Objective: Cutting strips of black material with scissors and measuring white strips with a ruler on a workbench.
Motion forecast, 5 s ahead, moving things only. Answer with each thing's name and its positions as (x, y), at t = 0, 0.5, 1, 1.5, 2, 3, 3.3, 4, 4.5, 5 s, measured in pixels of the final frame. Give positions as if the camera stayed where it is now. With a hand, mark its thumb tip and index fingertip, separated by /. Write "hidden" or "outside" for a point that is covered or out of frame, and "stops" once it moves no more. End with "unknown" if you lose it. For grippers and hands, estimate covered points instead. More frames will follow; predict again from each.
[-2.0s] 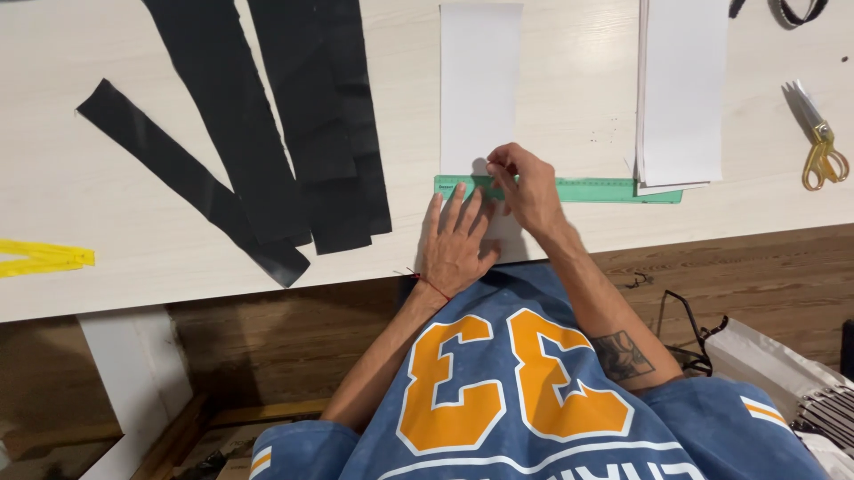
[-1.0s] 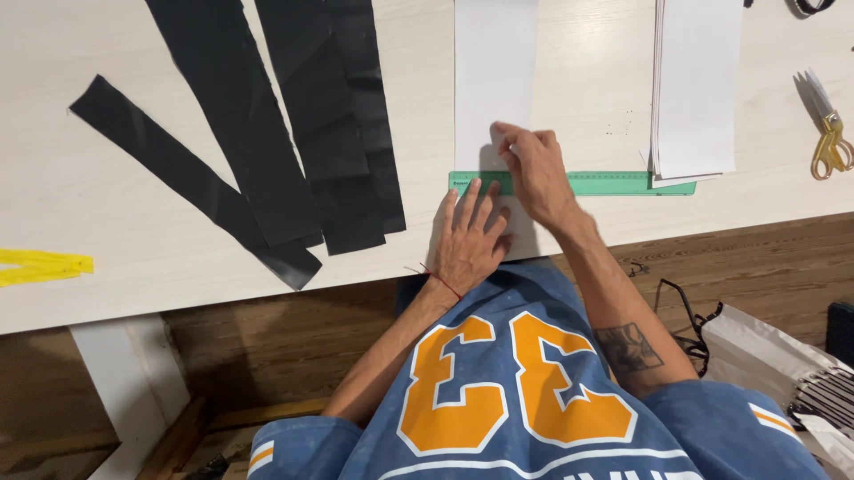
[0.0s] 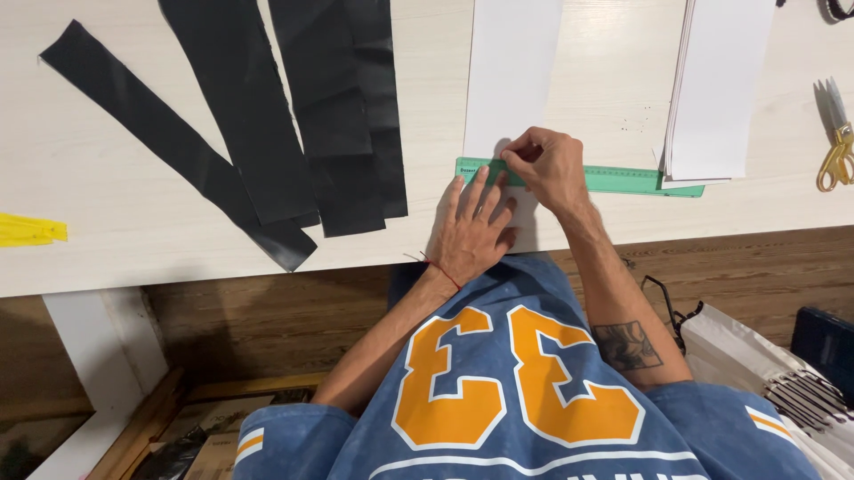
green plastic ruler: (580, 179) (579, 178) (580, 181) (582, 182) (583, 196) (581, 225) (577, 226) (580, 233) stops
small red tailor's chalk: (506, 153) (504, 150) (502, 150) (567, 155) hidden hidden hidden hidden hidden hidden
left hand: (521, 228)/(512, 200) (521, 227)/(513, 200) (521, 228)/(514, 200) (523, 231)/(516, 202) (523, 262)/(523, 225) (526, 267)/(536, 236) (513, 231)/(527, 200) (483, 180)/(493, 134) stops
right hand: (504, 154)/(508, 149) (505, 154)/(508, 149) (501, 155)/(506, 149) (566, 153)/(572, 145) (564, 219)/(564, 219) (556, 254)/(557, 252) (557, 254)/(557, 252) (565, 263)/(561, 262) stops

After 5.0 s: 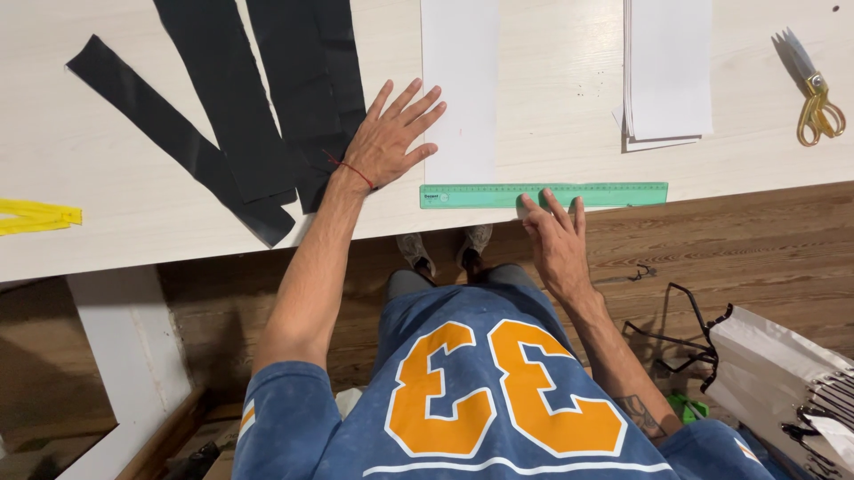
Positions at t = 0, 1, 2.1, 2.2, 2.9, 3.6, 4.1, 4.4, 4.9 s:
green plastic ruler: (544, 195) (540, 196) (533, 197) (531, 198) (529, 199) (562, 182) (552, 100) (549, 97) (544, 92)
left hand: (439, 147)/(446, 103) (451, 227)/(456, 208) (445, 227)/(448, 217) (445, 227)/(448, 218) (449, 229)/(452, 205) (446, 197)/(440, 180) (473, 144)/(462, 116) (480, 155)/(464, 112) (483, 156)/(458, 106)
right hand: (529, 226)/(527, 227) (468, 186)/(470, 180) (466, 182)/(471, 179) (466, 181)/(472, 179) (547, 187)/(548, 181) (578, 192)/(575, 186) (566, 111)/(566, 104) (549, 112)/(548, 112) (530, 130)/(528, 128)

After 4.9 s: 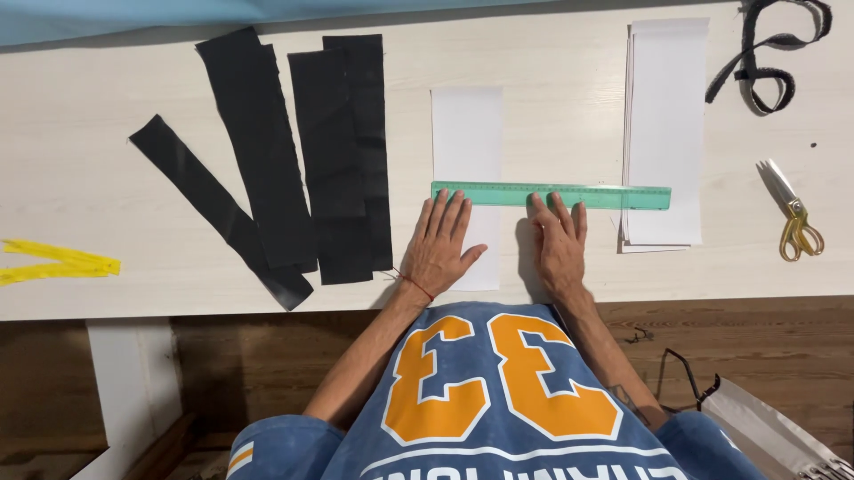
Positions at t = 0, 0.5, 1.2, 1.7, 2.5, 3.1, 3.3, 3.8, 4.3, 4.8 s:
small red tailor's chalk: hidden hidden hidden hidden (466, 179) (468, 172) (469, 170) (469, 172) (472, 164) (563, 144)
right hand: (536, 223)/(534, 221) (531, 222)/(530, 219) (530, 220)/(529, 217) (530, 220)/(529, 217) (467, 186)/(469, 177) (469, 182)/(471, 176) (469, 183)/(472, 176) (470, 178)/(474, 172) (479, 168)/(481, 160) (565, 143)/(567, 136)

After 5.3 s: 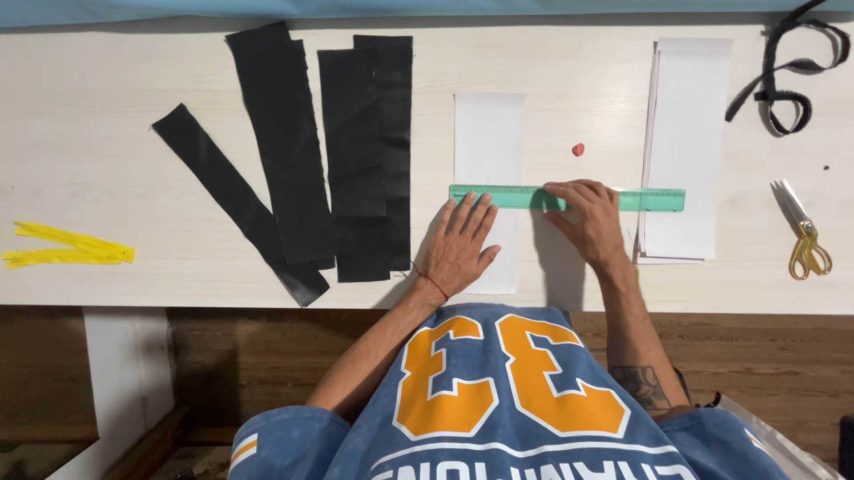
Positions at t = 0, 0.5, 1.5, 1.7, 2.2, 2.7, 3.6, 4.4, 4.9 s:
green plastic ruler: (567, 199) (558, 190) (559, 157) (557, 157) (560, 141) stops
small red tailor's chalk: (578, 149) (578, 149) (577, 145) hidden hidden hidden hidden (487, 113) (480, 125)
left hand: (502, 247)/(498, 206) (490, 270)/(491, 231) (501, 217)/(488, 159) (501, 222)/(488, 156) (495, 224)/(486, 153) (492, 227)/(483, 148) (493, 226)/(485, 148) (490, 225)/(481, 156) (487, 228)/(480, 158)
right hand: (550, 215)/(547, 189) (535, 198)/(531, 184) (573, 143)/(579, 142) (536, 179)/(537, 178) (540, 169)/(540, 159) (536, 176)/(540, 157) (538, 169)/(539, 155) (484, 116)/(489, 114) (481, 125)/(483, 120)

